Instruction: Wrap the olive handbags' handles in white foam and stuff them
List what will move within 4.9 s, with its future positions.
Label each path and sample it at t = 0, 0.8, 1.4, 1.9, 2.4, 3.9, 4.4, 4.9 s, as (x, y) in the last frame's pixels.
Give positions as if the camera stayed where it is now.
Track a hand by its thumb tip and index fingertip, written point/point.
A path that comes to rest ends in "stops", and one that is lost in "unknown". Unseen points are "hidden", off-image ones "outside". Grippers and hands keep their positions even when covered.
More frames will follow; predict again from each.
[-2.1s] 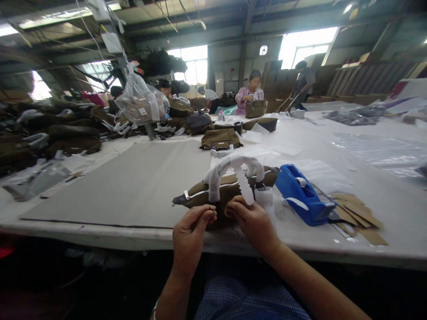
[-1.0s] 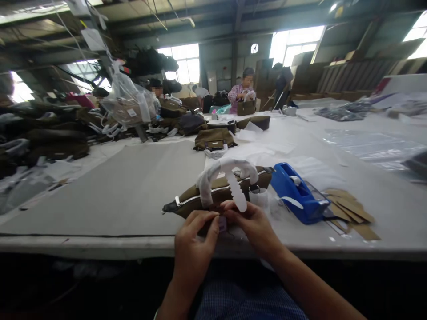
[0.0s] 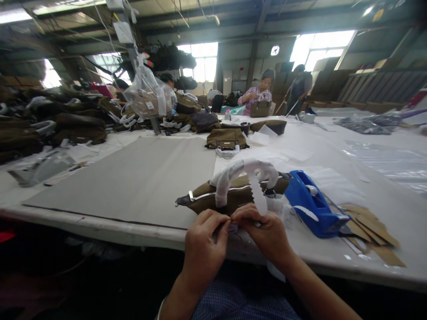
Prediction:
olive handbag with foam-wrapped handles: (232, 196) (230, 197) (231, 213) (223, 218) (222, 221) (217, 224) (211, 217) (369, 138)
brown hang tag with barcode label: (234, 228) (225, 231) (218, 213) (213, 200) (211, 203) hidden (212, 185) hidden
left hand: (227, 221)/(232, 223) (206, 211)/(203, 202) (224, 193)/(225, 181) (243, 215)/(236, 200) (202, 215)/(191, 200) (218, 212)/(218, 197) unknown
right hand: (236, 218)/(235, 223) (283, 194)/(271, 188) (261, 200)/(250, 189) (238, 207)/(234, 196) (263, 198)/(263, 187) (256, 205)/(250, 189) (286, 189)/(280, 178) (362, 117)/(357, 105)

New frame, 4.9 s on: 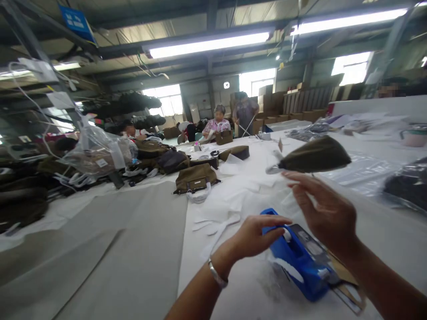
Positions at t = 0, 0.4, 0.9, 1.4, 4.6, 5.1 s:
olive handbag with foam-wrapped handles: (315, 156) (330, 177) stops
olive handbag with foam-wrapped handles: (196, 179) (196, 179) (191, 173) (209, 269) hidden hidden
black smartphone: (308, 243) hidden hidden hidden (318, 234) (319, 240)
left hand: (285, 227)/(295, 220) (220, 227)/(224, 229) (221, 232)/(225, 229) (160, 232)/(171, 216) unknown
right hand: (295, 187)/(286, 173) (204, 196)/(202, 193) (185, 166)/(189, 169) (164, 179)/(168, 191) (338, 257)/(328, 248) (340, 271)/(324, 253)

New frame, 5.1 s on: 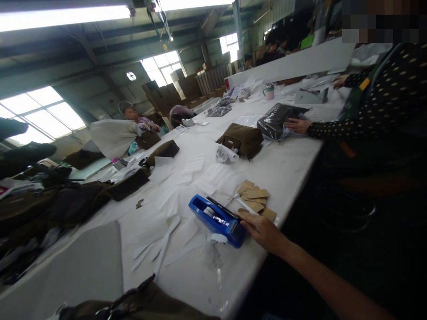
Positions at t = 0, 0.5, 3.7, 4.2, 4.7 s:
black smartphone: (223, 209) hidden (205, 244) (205, 244) hidden
right hand: (242, 222)/(233, 214) outside/(185, 299) outside outside outside

